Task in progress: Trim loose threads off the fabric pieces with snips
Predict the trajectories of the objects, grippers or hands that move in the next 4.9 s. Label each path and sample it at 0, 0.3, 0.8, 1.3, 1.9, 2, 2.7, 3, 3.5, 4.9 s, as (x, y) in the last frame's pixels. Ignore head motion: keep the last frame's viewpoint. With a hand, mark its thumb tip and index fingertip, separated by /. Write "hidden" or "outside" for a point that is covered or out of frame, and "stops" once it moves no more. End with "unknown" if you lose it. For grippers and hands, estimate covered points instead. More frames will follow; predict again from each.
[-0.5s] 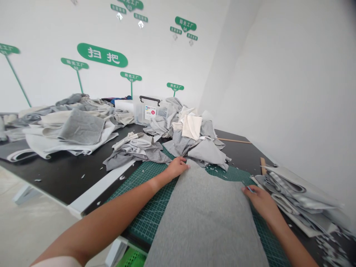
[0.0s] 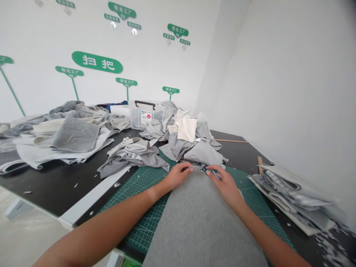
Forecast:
gray fabric panel: (203, 226) (201, 226) (199, 232) (198, 234) (199, 231) stops
blue-handled thread snips: (213, 173) (206, 175) (205, 176) (203, 177) stops
right hand: (209, 171)/(208, 169) (201, 172)/(199, 175) (201, 173)/(201, 180) (200, 174)/(199, 182) (199, 175)/(198, 181) stops

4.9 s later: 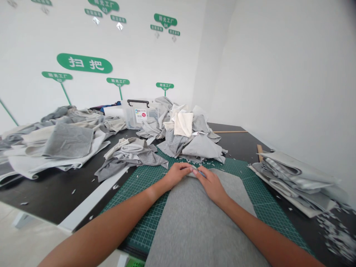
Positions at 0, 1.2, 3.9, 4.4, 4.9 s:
gray fabric panel: (200, 224) (200, 223) (210, 198) (208, 203) (206, 207)
blue-handled thread snips: (201, 173) (201, 173) hidden (195, 164) (192, 169)
left hand: (193, 169)/(195, 172) (194, 169)/(196, 172) (179, 166)/(178, 166) (180, 166)/(181, 165) (181, 165)/(181, 167)

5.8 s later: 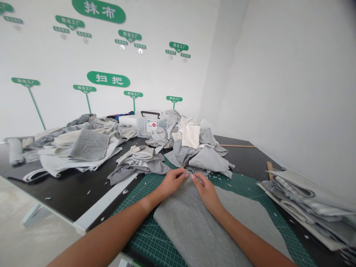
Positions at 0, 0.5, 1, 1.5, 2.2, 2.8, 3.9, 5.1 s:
right hand: (195, 176)/(192, 179) (194, 178)/(192, 181) (192, 178)/(191, 183) (192, 178)/(192, 185) (192, 179)/(192, 186) stops

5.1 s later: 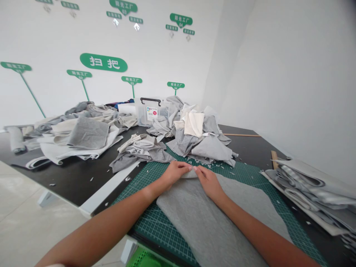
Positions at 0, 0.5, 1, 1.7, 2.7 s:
gray fabric panel: (216, 217) (216, 215) (225, 196) (234, 187) (204, 161)
blue-handled thread snips: (201, 172) (202, 169) (246, 141) (323, 131) (266, 146)
left hand: (192, 167)/(194, 169) (193, 166)/(194, 167) (190, 170)/(190, 173) (183, 148)/(185, 147) (231, 72)/(223, 92)
right hand: (196, 167)/(197, 176) (195, 167)/(196, 172) (233, 140)/(234, 144) (292, 130)/(301, 148) (251, 148)/(246, 150)

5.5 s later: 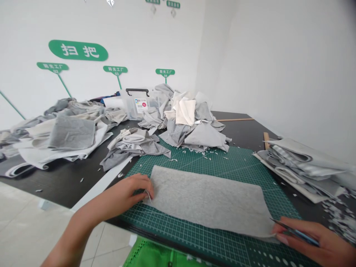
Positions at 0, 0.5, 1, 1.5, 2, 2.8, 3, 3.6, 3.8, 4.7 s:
gray fabric panel: (207, 200) (214, 205) (219, 203) (181, 197) (168, 196) (169, 192) (166, 195) (174, 183) (173, 180) hidden
blue-handled thread snips: hidden (277, 208) (241, 184) (204, 160) (159, 166) (197, 174) (195, 175) (207, 159) (211, 157) (197, 171)
left hand: (148, 192)/(152, 199) (181, 206)/(186, 184) (181, 208)/(186, 188) (165, 178)/(171, 177) (150, 170)/(159, 169) (149, 178)/(144, 175) (150, 178)/(143, 183) (151, 171)/(158, 173) (146, 168)/(156, 168) unknown

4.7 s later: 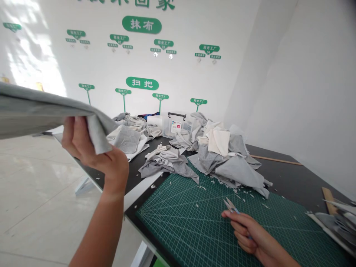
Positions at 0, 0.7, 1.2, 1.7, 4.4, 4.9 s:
gray fabric panel: (50, 113) (122, 131) stops
blue-handled thread snips: (234, 210) (230, 209) (231, 210) (230, 209) outside outside
light gray fabric piece with rolled edges: (169, 153) (169, 153) (168, 152) (160, 142) (265, 185) (287, 238)
left hand: (101, 131)/(81, 110) (140, 142)/(134, 139) (162, 154)/(160, 150) (158, 140)/(159, 140) (233, 144)/(231, 152) (229, 147)/(227, 151)
right hand: (227, 211)/(224, 216) (225, 211)/(222, 218) (226, 213)/(222, 220) (224, 214)/(224, 221) outside outside

